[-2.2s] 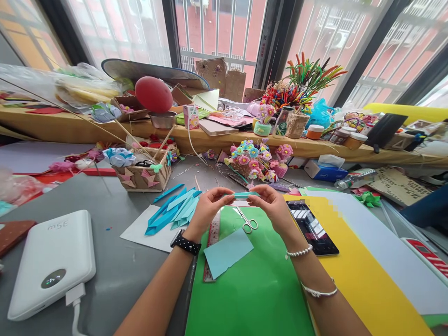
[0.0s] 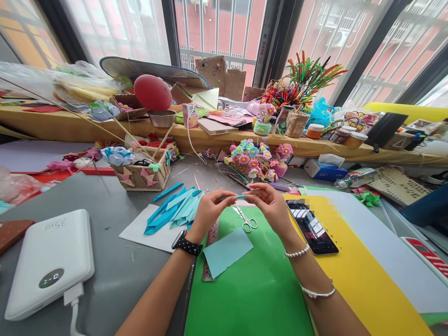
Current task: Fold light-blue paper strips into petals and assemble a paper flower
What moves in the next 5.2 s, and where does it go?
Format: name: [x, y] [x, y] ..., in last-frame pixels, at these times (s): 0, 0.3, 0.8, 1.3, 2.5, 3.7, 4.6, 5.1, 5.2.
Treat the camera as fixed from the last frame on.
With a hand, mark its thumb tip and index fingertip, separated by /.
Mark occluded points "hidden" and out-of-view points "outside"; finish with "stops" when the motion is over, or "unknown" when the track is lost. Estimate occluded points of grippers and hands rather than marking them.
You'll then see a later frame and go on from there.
folded light-blue paper strip: [239, 197] [241, 199] [241, 196] [239, 199] [238, 214] [236, 210] hidden hidden hidden
left hand: [236, 198]/[236, 198] [238, 201]/[239, 202] [235, 197]/[233, 196] [238, 201]/[240, 199] [244, 210]/[243, 219] [238, 209]/[235, 218] [186, 188]/[175, 189] [184, 199]/[184, 183] [181, 194]/[180, 182]
right hand: [249, 197]/[250, 188] [246, 199]/[244, 200] [251, 195]/[250, 198] [247, 199]/[246, 201] [248, 197]/[251, 206] [254, 191]/[252, 200] [249, 195]/[248, 204] stops

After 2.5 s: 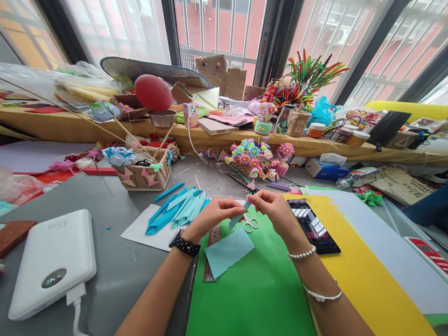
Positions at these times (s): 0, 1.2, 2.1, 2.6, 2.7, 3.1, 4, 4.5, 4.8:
light-blue paper rectangle: [230, 252] [230, 252] [230, 252] [230, 252] [230, 252] [229, 252] [235, 210] [237, 207] [243, 200]
left hand: [245, 210]/[244, 219] [239, 209]/[237, 218] [187, 188]/[176, 189] [185, 199]/[185, 182] [182, 194]/[181, 182] [198, 203]/[180, 187] [195, 176]/[194, 177] [235, 206]/[231, 211] [237, 208]/[234, 206]
right hand: [249, 197]/[252, 206] [255, 191]/[254, 200] [250, 195]/[250, 204] [250, 196]/[249, 204] [248, 198]/[248, 207] [236, 247]/[232, 224] [249, 205]/[232, 199] [257, 190]/[246, 184] [247, 197]/[245, 198]

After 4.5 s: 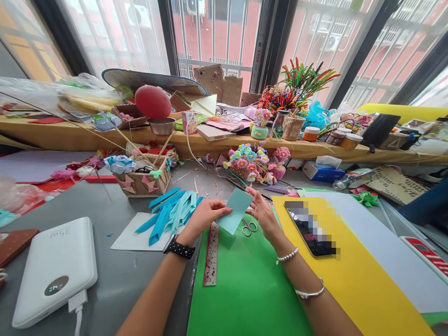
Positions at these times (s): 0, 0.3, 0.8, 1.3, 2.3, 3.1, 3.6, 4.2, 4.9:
light-blue paper rectangle: [234, 211] [241, 205] [236, 200] [233, 210] [226, 202] [240, 223] stops
left hand: [233, 210]/[229, 215] [235, 212]/[233, 210] [231, 206]/[227, 207] [225, 209]/[222, 211] [224, 195]/[224, 195] [244, 215]/[245, 212] [243, 215]/[244, 213] [241, 216]/[239, 218] [244, 220]/[240, 220]
right hand: [255, 194]/[244, 188] [245, 201]/[243, 202] [245, 201]/[243, 201] [245, 212]/[238, 202] [234, 222]/[229, 205] [240, 205]/[239, 207] stops

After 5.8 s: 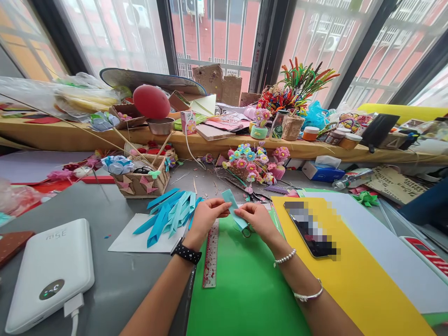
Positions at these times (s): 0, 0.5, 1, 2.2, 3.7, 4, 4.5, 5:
light-blue paper rectangle: [235, 210] [237, 216] [242, 223] [238, 219] [239, 200] [239, 198] [240, 204] [231, 222]
left hand: [233, 205]/[229, 206] [239, 209]/[234, 213] [237, 212]/[236, 210] [233, 207]/[233, 208] [227, 206]/[227, 210] [223, 206]/[225, 209] [237, 210]/[235, 213] [238, 212]/[235, 216]
right hand: [234, 212]/[237, 217] [238, 205]/[238, 209] [237, 210]/[237, 216] [237, 210]/[233, 213] [252, 201]/[250, 202] [261, 199]/[257, 200] [248, 198]/[246, 202] [240, 205]/[241, 211]

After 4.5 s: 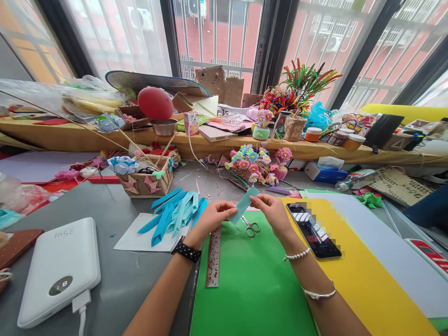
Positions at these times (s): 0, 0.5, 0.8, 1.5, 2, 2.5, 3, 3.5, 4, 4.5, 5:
light-blue paper rectangle: [243, 204] [234, 222] [234, 225] [240, 226] [251, 214] [255, 210] [240, 205] [238, 209] stops
left hand: [240, 211]/[238, 213] [241, 212]/[238, 216] [242, 209]/[240, 216] [244, 212]/[237, 222] [246, 219]/[240, 228] [244, 221]/[239, 231] [241, 207]/[241, 210] [239, 210]/[241, 211] [234, 205]/[235, 209] [228, 201]/[228, 207] [234, 210]/[238, 210]
right hand: [251, 198]/[249, 202] [243, 205]/[244, 211] [241, 206]/[243, 211] [246, 199]/[245, 210] [261, 191]/[258, 200] [265, 189]/[264, 198] [253, 195]/[250, 198] [242, 209]/[240, 211] [258, 197]/[256, 200] [250, 204]/[248, 207] [247, 208]/[243, 210]

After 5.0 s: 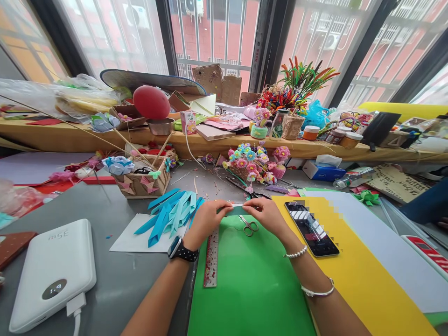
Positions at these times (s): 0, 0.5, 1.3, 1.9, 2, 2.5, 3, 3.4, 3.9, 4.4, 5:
light-blue paper rectangle: [237, 209] [238, 211] [237, 209] [237, 202] [238, 202] [240, 204] [240, 214] [241, 217] [237, 218] [236, 218] [232, 221]
left hand: [232, 209]/[235, 209] [237, 212]/[240, 214] [230, 209]/[233, 209] [228, 201]/[229, 205] [230, 202]/[232, 203] [245, 213]/[242, 202] [240, 206]/[244, 202] [241, 207]/[241, 205] [235, 198]/[236, 206] [237, 199]/[236, 205] [240, 206]/[241, 204]
right hand: [245, 207]/[241, 210] [242, 210]/[238, 209] [244, 209]/[241, 210] [252, 197]/[252, 201] [250, 198]/[252, 206] [244, 201]/[247, 207] [244, 201]/[247, 206] [246, 200]/[242, 196] [245, 207]/[234, 200] [245, 207]/[234, 200] [243, 199]/[242, 201]

